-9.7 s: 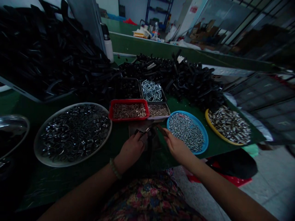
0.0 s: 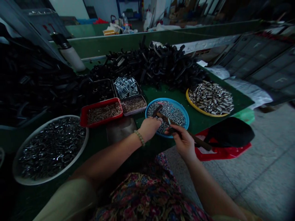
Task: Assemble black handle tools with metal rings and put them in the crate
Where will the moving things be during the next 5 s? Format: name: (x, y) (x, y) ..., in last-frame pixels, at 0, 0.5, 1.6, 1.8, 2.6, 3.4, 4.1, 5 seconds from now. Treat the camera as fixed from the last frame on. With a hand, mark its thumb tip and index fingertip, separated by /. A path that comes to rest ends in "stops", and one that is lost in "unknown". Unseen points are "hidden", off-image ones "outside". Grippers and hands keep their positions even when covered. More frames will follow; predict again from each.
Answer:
silver bolt: (169, 122) (145, 131) (114, 134) (113, 136) (115, 137) (119, 136) (117, 129) (118, 141)
small black end piece: (171, 130) (150, 139) (124, 136) hidden hidden (125, 139) (123, 132) (124, 146)
left hand: (158, 126)/(161, 125) (145, 125)/(141, 125) (107, 134)/(111, 133) (111, 133)/(112, 134) (111, 134)/(114, 132) (96, 128)/(108, 117) (57, 110)/(53, 107) (114, 137)/(112, 130)
right hand: (172, 133)/(169, 126) (152, 140)/(147, 135) (122, 138)/(121, 135) (127, 142)/(117, 141) (127, 143)/(117, 141) (124, 138)/(125, 135) (122, 133)/(125, 129) (126, 148)/(119, 144)

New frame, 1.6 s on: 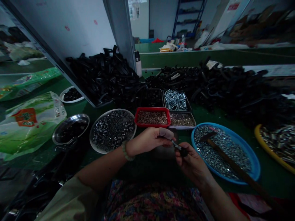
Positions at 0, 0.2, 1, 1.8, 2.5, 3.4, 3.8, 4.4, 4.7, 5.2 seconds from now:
silver bolt: (176, 145) (170, 146) (171, 148) (173, 148) (170, 140) (174, 154) hidden hidden hidden hidden
small black end piece: (183, 152) hidden hidden (180, 154) (177, 146) (178, 161) (178, 171) (174, 167) (172, 161) hidden
black handle body: hidden hidden hidden hidden hidden (166, 145) (169, 159) (162, 156) (161, 152) (158, 146)
left hand: (173, 144)/(175, 144) (172, 143)/(171, 144) (171, 144)/(173, 143) (170, 135)/(174, 127) (123, 104)/(122, 101) (174, 148)/(168, 140) (176, 172)/(173, 152) (173, 168)/(167, 143) (168, 157)/(164, 142) (165, 156)/(157, 128)
right hand: (182, 153)/(178, 148) (180, 158)/(172, 152) (180, 159)/(172, 153) (181, 154)/(179, 149) (177, 147)/(176, 143) (180, 164)/(174, 156) (179, 173)/(178, 162) (175, 168)/(174, 158) (172, 161)/(171, 153) (165, 153)/(167, 148)

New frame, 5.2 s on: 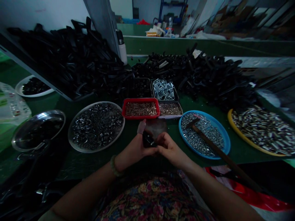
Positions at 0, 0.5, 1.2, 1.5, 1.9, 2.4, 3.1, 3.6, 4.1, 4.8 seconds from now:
hammer with wooden handle: (213, 147) (213, 147) (213, 147) (213, 147) (213, 147) (201, 132) (203, 136) (219, 148) stops
black handle body: (148, 139) (155, 133) (154, 134) (155, 133) (155, 134) (154, 133) (155, 134) (150, 119) (154, 126) (149, 129)
silver metal sleeve: hidden hidden hidden hidden hidden hidden hidden hidden (244, 115) (159, 127)
left hand: (156, 148)/(146, 121) (156, 141)/(160, 130) (154, 141)/(154, 128) (154, 140)/(154, 128) (154, 140)/(154, 127) (155, 140)/(154, 128) (156, 136)/(160, 128) (163, 120)/(155, 112) (162, 129)/(151, 117) (157, 133)/(147, 115)
right hand: (156, 145)/(158, 139) (146, 108)/(146, 110) (165, 127)/(160, 125) (160, 126)/(159, 127) (156, 127)/(156, 129) (198, 134)/(198, 129) (196, 135)/(196, 127) (258, 130)/(257, 130) (246, 115)/(248, 112) (161, 127)/(160, 127)

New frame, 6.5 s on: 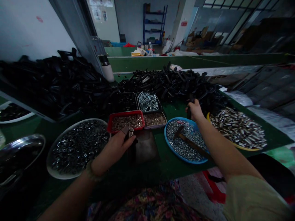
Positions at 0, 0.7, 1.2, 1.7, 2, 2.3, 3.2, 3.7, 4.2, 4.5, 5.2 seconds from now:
hammer with wooden handle: (197, 149) (197, 149) (197, 149) (197, 149) (197, 149) (197, 149) (188, 141) (159, 143) (167, 139) (167, 146) (186, 145)
black handle body: (129, 135) (137, 147) (140, 148) (141, 152) (141, 150) (141, 150) (142, 151) (142, 150) (142, 150) (142, 149) (145, 149)
silver metal sleeve: (131, 131) (142, 145) (144, 145) (145, 147) (145, 144) (145, 144) (145, 144) (145, 143) (145, 143) (145, 142) (149, 142)
curved black lever handle: (190, 108) (161, 168) (151, 164) (133, 142) (132, 150) (132, 150) (136, 144) (135, 149) (138, 143) (134, 145) (141, 143)
left hand: (135, 138)/(134, 137) (144, 150)/(144, 144) (144, 151)/(145, 146) (137, 155)/(143, 148) (129, 120)/(132, 118) (130, 117)/(131, 115) (138, 144)/(142, 140) (136, 154)/(140, 143) (135, 154)/(140, 144) (136, 153)/(132, 135) (137, 150)/(142, 142)
right hand: (183, 104)/(184, 103) (148, 141)/(151, 151) (146, 142)/(148, 153) (137, 121)/(136, 121) (137, 121)/(136, 120) (150, 140)/(149, 140) (183, 141)/(185, 137) (157, 145)/(154, 139) (168, 142)/(165, 135) (166, 148)/(162, 141) (183, 140)/(183, 135)

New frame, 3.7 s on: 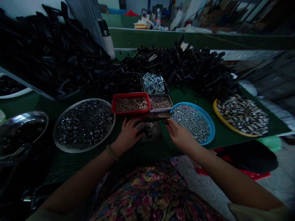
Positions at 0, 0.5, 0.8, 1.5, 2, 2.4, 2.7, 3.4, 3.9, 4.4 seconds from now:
hammer with wooden handle: (168, 125) (175, 122) (178, 127) (193, 128) (199, 133) (199, 133) (199, 133) (199, 133) hidden hidden
black handle body: (147, 131) (147, 132) (147, 130) (150, 130) (142, 125) (142, 125) (142, 126) (143, 125) (145, 125) (145, 125)
silver metal sleeve: (151, 125) (151, 125) (151, 124) (155, 124) (148, 120) (148, 121) (148, 121) (148, 121) hidden hidden
curved black lever handle: (140, 130) (143, 124) (139, 126) (147, 125) (153, 132) stops
left hand: (142, 134)/(146, 125) (141, 135)/(146, 125) (142, 134)/(139, 116) (144, 131)/(149, 124) (144, 136)/(146, 128) (145, 137)/(146, 128) (145, 137)/(146, 129) (145, 137)/(146, 130) (156, 101)/(155, 102) (159, 97)/(158, 100)
right hand: (165, 127)/(161, 121) (175, 125)/(172, 118) (175, 129)/(170, 123) (189, 124)/(188, 119) (181, 107)/(180, 106) (156, 119)/(156, 120) (155, 119)/(156, 120) (157, 111)/(158, 117) (176, 107)/(179, 106) (164, 100)/(162, 100)

